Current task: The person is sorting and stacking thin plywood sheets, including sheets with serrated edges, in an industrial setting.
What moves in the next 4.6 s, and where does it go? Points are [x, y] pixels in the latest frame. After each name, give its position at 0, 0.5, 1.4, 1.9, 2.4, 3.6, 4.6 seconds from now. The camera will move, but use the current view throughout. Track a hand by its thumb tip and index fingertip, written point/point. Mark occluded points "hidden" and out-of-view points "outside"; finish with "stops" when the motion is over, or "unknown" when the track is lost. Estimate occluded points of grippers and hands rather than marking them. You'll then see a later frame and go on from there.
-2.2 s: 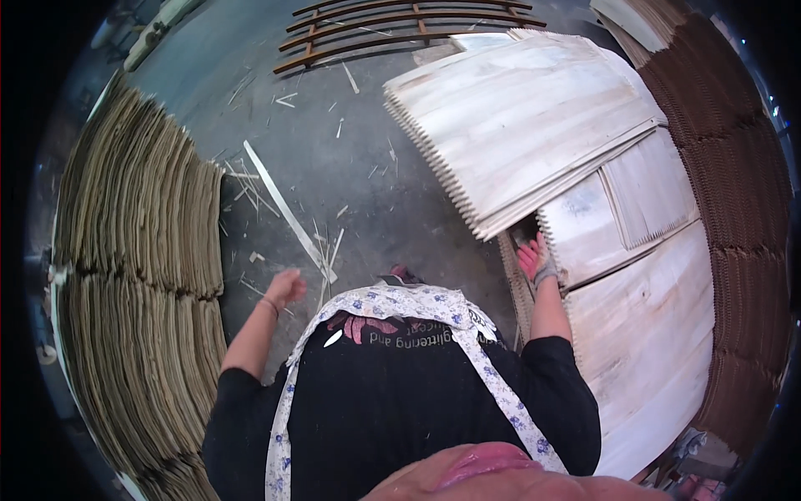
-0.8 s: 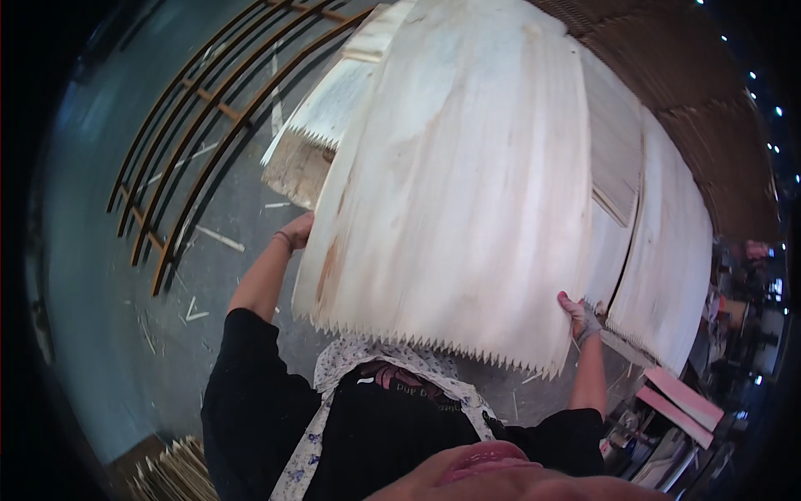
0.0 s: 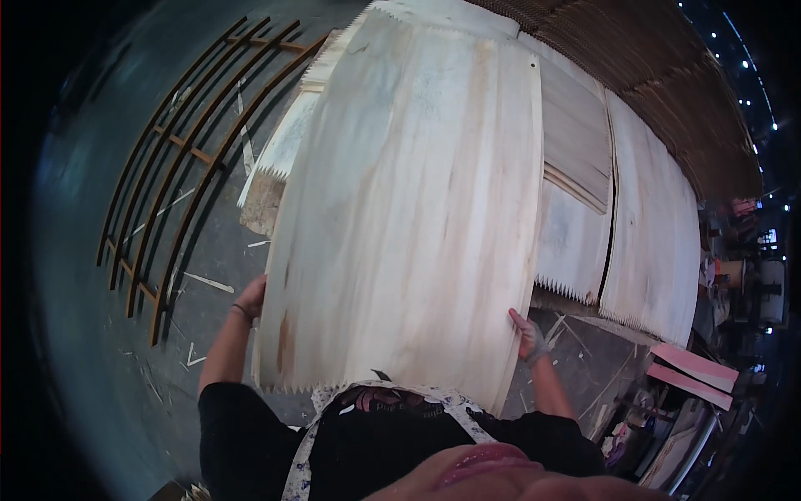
bundle of streaked serrated veneer sheets: [413, 207] [414, 189] [479, 277] [648, 402] [647, 487] [659, 500] [669, 460]
left hand: [270, 275]/[283, 278] [284, 274]/[294, 278] [334, 350]/[330, 333] [541, 423]/[541, 416] [648, 466]/[646, 464] [673, 465]/[671, 465] [636, 462]/[632, 459]
right hand: [517, 309]/[504, 306] [519, 274]/[506, 277] [558, 344]/[542, 338] [604, 480]/[596, 465] outside outside [667, 463]/[669, 462]

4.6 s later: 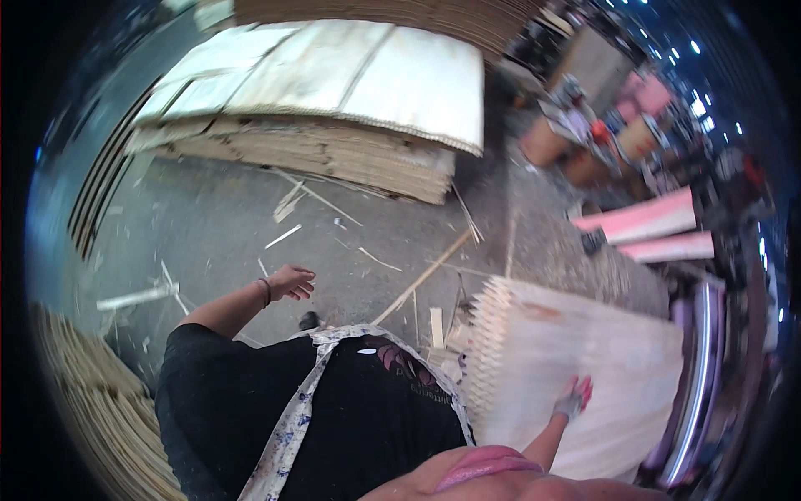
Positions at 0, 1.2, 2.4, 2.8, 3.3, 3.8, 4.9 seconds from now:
bundle of knotty serrated veneer sheets: [238, 53] [238, 53] [223, 58] [220, 61] [192, 85] [168, 109] [178, 90]
left hand: [307, 275]/[309, 275] [149, 240]/[153, 242] [110, 196]/[112, 197] [115, 153]/[117, 156] [106, 157]/[109, 161] [115, 163]/[115, 170] [120, 161]/[120, 169]
right hand: [574, 379]/[588, 379] [262, 89]/[264, 98] [209, 69]/[208, 80] [209, 68]/[208, 72] [195, 70]/[196, 74] [190, 99]/[195, 104] [189, 65]/[195, 67]

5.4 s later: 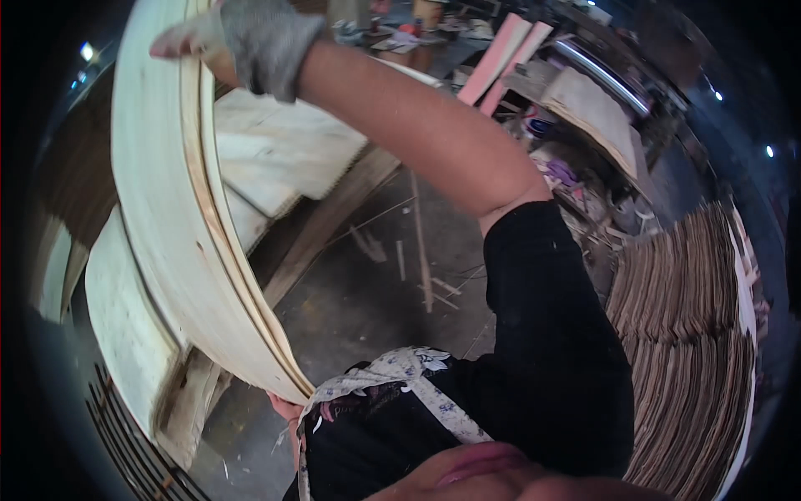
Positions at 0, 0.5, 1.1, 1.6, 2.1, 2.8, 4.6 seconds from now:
bundle of knotty serrated veneer sheets: [169, 188] [438, 48] [595, 148] [598, 156] [587, 156] [593, 132] [569, 68]
left hand: [265, 388]/[273, 376] [368, 161]/[380, 158] [598, 194]/[599, 195] [566, 93]/[560, 85] [541, 113]/[531, 118] [578, 96]/[575, 96] [529, 125]/[516, 122]
right hand: [174, 64]/[162, 56] [710, 47]/[699, 38] [633, 202]/[619, 203] [620, 220]/[609, 216] [612, 233]/[608, 238] [647, 183]/[643, 188] [590, 80]/[582, 78]

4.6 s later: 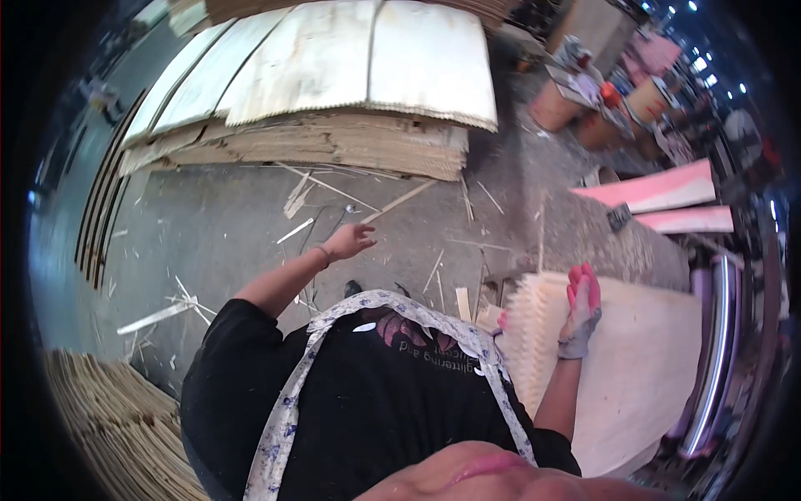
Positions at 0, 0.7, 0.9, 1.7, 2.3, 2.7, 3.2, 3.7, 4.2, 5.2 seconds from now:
grey-smudged serrated veneer sheets: [307, 60] [307, 60] [307, 60] [310, 53] [306, 37] [325, 30] stops
bundle of white orange-stained veneer sheets: [432, 60] [432, 60] [432, 60] [432, 60] [432, 60] [430, 81] [461, 64] [433, 64] [368, 88] [371, 117]
left hand: [376, 245]/[375, 231] [285, 176]/[288, 180] [291, 142]/[293, 148] [287, 132]/[294, 132] [264, 103]/[267, 109] [311, 121]/[314, 129] [361, 88]/[367, 95] [389, 58]/[387, 69] [278, 84]/[279, 86] [262, 128]/[263, 131]
right hand: [590, 283]/[589, 271] [393, 116]/[395, 125] [380, 102]/[388, 105] [356, 86]/[363, 98] [343, 74]/[348, 89] [417, 104]/[408, 117] [477, 69]/[469, 72] [445, 82]/[443, 86] [433, 107]/[431, 113] [409, 161]/[410, 173]

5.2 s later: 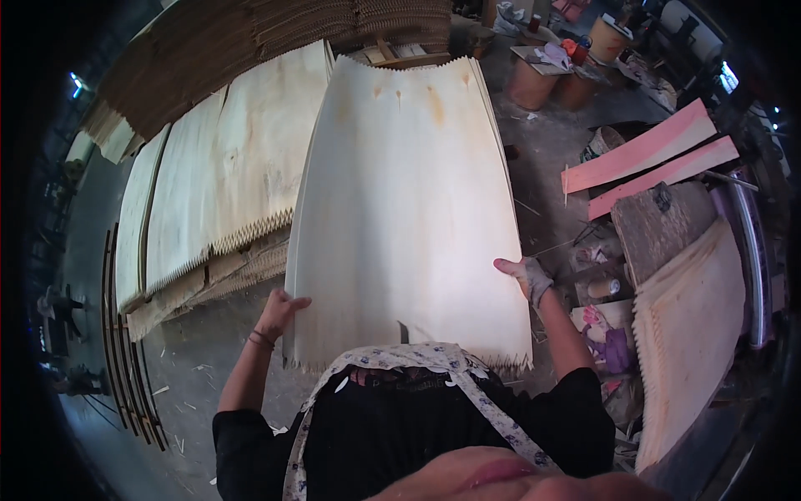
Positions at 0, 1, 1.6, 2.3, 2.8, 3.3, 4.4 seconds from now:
bundle of white orange-stained veneer sheets: [407, 207] [480, 354] [550, 294] [586, 272] [606, 268] [614, 268] [605, 256]
left hand: [309, 304]/[310, 303] [370, 313]/[370, 312] [473, 244]/[480, 231] [500, 247]/[508, 229] [510, 234]/[518, 216] [508, 233]/[514, 211] [519, 215]/[530, 202]
right hand: [500, 261]/[499, 268] [506, 421]/[510, 423] [537, 378]/[555, 385] [550, 374]/[563, 386] [572, 401]/[566, 407] [572, 394]/[566, 402] [561, 364]/[569, 367]

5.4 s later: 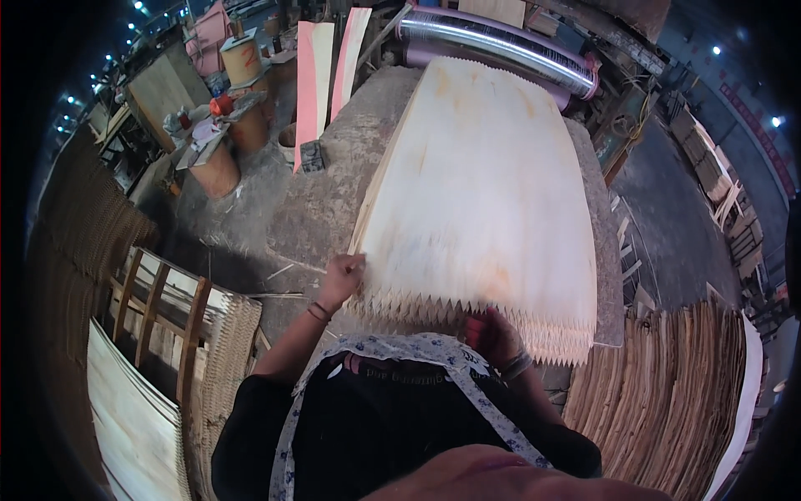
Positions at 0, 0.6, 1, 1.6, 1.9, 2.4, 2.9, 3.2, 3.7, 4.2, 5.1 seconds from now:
bundle of white orange-stained veneer sheets: [486, 182] [486, 181] [486, 183] [477, 167] [476, 167] [480, 172] [464, 177] [462, 176] [470, 161] [480, 167] [492, 174]
left hand: [361, 267]/[363, 257] [371, 278]/[363, 256] [374, 251]/[374, 227] [362, 261]/[364, 252] [387, 284]/[373, 261] [385, 285]/[372, 260] [390, 283]/[377, 258] [391, 284]/[379, 260] [386, 287]/[377, 262] stops
right hand: [495, 307]/[474, 318] [489, 313]/[469, 321] [496, 311]/[471, 320] [527, 260]/[507, 273] [512, 257]/[494, 257] [497, 262]/[482, 266] [504, 256]/[490, 261] [509, 254]/[493, 262] [498, 263]/[491, 267] stops

